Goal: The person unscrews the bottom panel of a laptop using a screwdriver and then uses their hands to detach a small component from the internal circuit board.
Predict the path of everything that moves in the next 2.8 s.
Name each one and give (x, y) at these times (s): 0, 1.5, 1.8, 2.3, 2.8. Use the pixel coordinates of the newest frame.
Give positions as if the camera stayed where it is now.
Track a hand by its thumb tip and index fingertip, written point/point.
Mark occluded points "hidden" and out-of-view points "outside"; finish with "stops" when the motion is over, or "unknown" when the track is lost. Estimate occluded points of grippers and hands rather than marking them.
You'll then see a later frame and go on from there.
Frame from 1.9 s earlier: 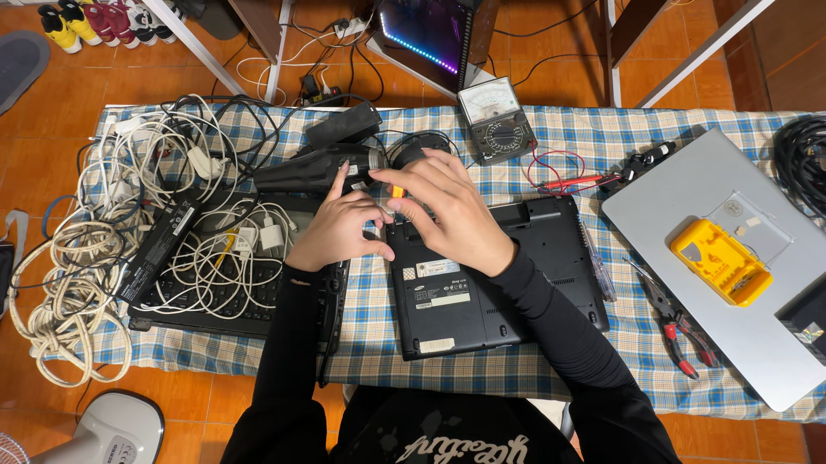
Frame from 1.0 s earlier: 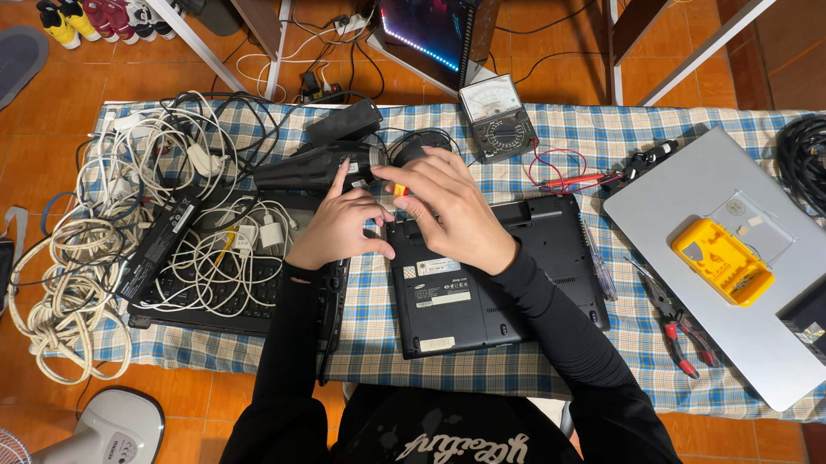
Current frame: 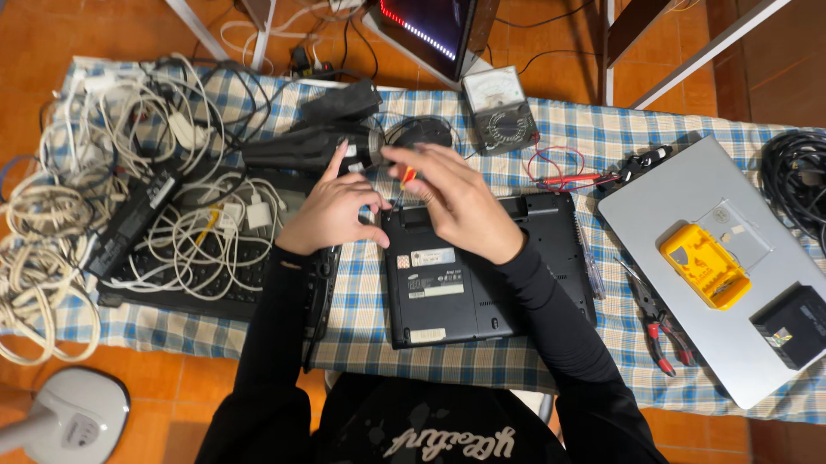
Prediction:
yellow and red screwdriver: (407, 179) (490, 152) (604, 158) (796, 208) outside
right hand: (403, 188)/(384, 148) (496, 147)/(496, 117) (617, 153)/(627, 130) (798, 206)/(823, 187) outside

